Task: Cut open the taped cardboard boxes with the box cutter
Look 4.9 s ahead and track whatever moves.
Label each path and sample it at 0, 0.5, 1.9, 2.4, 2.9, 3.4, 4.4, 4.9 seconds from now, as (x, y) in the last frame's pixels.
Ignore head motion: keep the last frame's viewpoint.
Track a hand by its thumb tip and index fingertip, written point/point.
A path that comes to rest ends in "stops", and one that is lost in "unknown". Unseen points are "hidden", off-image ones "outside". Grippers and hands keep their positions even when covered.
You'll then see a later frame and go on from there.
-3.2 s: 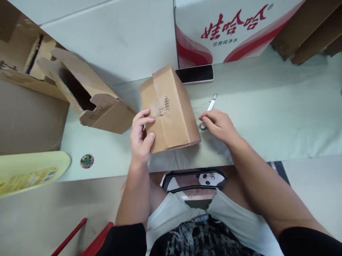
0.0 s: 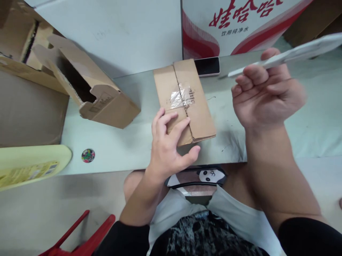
white box cutter: (291, 55) (243, 118) (211, 132) (212, 138) (214, 141) (225, 146) (229, 159) (248, 108)
left hand: (199, 148)/(189, 121) (202, 147)/(196, 123) (200, 145)/(196, 123) (199, 144)/(196, 125) (199, 144)/(195, 124) (200, 143)/(183, 126) (199, 145)/(183, 120) (193, 142)/(177, 121)
right hand: (263, 73)/(253, 62) (234, 104)/(216, 105) (199, 121)/(204, 123) (203, 126)/(207, 130) (206, 129)/(213, 133) (209, 132)/(212, 134) (212, 132)/(215, 139) (235, 96)/(234, 101)

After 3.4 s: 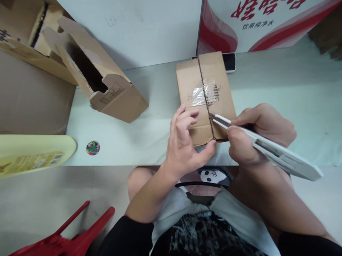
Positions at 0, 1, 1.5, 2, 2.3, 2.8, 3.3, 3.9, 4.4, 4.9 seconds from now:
taped brown cardboard box: (206, 98) (206, 99) (204, 95) (199, 92) (198, 92) (195, 91) (191, 88) (189, 86) (194, 87) (198, 90)
white box cutter: (267, 147) (276, 162) (280, 106) (236, 111) (231, 102) (225, 101) stops
left hand: (217, 143)/(201, 123) (215, 144)/(202, 116) (208, 141)/(195, 117) (202, 138)/(189, 114) (200, 136)/(186, 115) (194, 135)/(180, 112) (191, 133)/(178, 112) (189, 131)/(177, 112) (186, 131)/(177, 113) (177, 125)/(173, 113)
right hand: (231, 130)/(235, 133) (236, 131)/(238, 139) (261, 93)/(256, 100) (226, 107)/(227, 105) (219, 119)/(218, 107) (215, 124)/(211, 121) (210, 123)/(209, 112) (214, 117)/(213, 115) (218, 112)/(216, 116) (222, 111)/(210, 109)

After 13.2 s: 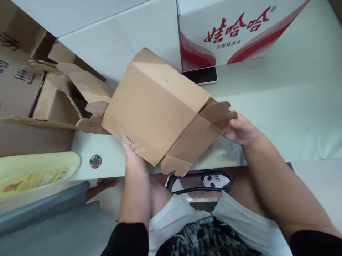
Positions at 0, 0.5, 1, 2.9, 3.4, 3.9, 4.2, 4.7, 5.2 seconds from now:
taped brown cardboard box: (165, 112) (180, 107) (177, 99) outside (311, 31) stops
open cardboard box with tabs: (85, 96) (85, 96) (85, 96) (85, 96) (85, 96) (100, 109) (100, 112) (72, 148) (90, 142)
left hand: (116, 124)/(133, 123) (127, 118)/(137, 113) (132, 118)/(137, 115) (162, 134)/(154, 138) (152, 143)/(141, 149) (142, 146)/(131, 154) (142, 145)/(131, 155) (153, 151)/(141, 157) (149, 151)/(139, 159)
right hand: (226, 121)/(209, 111) (222, 107)/(218, 104) (224, 105)/(215, 104) (305, 19)/outside (213, 65)/(214, 70) (73, 113)/(56, 91) (81, 116)/(55, 93) (28, 122)/(24, 119) (39, 133)/(28, 130)

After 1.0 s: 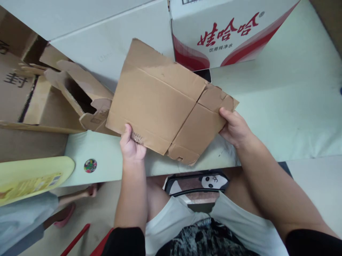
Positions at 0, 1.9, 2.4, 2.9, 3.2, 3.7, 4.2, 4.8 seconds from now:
taped brown cardboard box: (168, 103) outside (293, 37) stops
open cardboard box with tabs: (84, 97) (84, 97) (84, 97) (97, 111) (96, 113) (68, 151) (86, 145) (69, 148)
left hand: (127, 121)/(131, 117) (158, 136)/(149, 141) (147, 146)/(136, 152) (137, 149)/(126, 157) (137, 148)/(126, 158) (148, 154)/(136, 161) (144, 154)/(134, 162) (141, 156)/(132, 163)
right hand: (217, 107)/(209, 105) (292, 24)/outside (205, 68)/(207, 73) (65, 117)/(47, 95) (73, 120)/(46, 97) (16, 128)/(12, 124) (29, 139)/(17, 135) (24, 137)/(7, 136)

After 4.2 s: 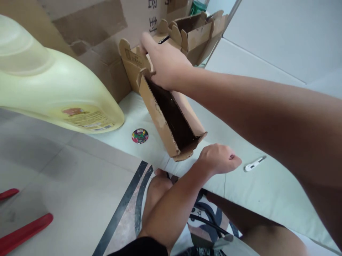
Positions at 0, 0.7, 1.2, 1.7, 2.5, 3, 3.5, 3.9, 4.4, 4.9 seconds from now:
white box cutter: (255, 164) (255, 164) (255, 164) (255, 164) (255, 164) (255, 164) (255, 167) outside (328, 184) outside
open cardboard box with tabs: (172, 115) (155, 106) (206, 135) (257, 144) (256, 137) (254, 132) (251, 133) (248, 133) (273, 147) (277, 146)
cardboard box with tabs and folded flaps: (136, 63) (136, 63) (178, 71) (208, 91) (218, 87) stops
right hand: (155, 78)/(146, 67) (145, 72)/(149, 63) (211, 80)/(211, 81) (263, 102)/(266, 100) unknown

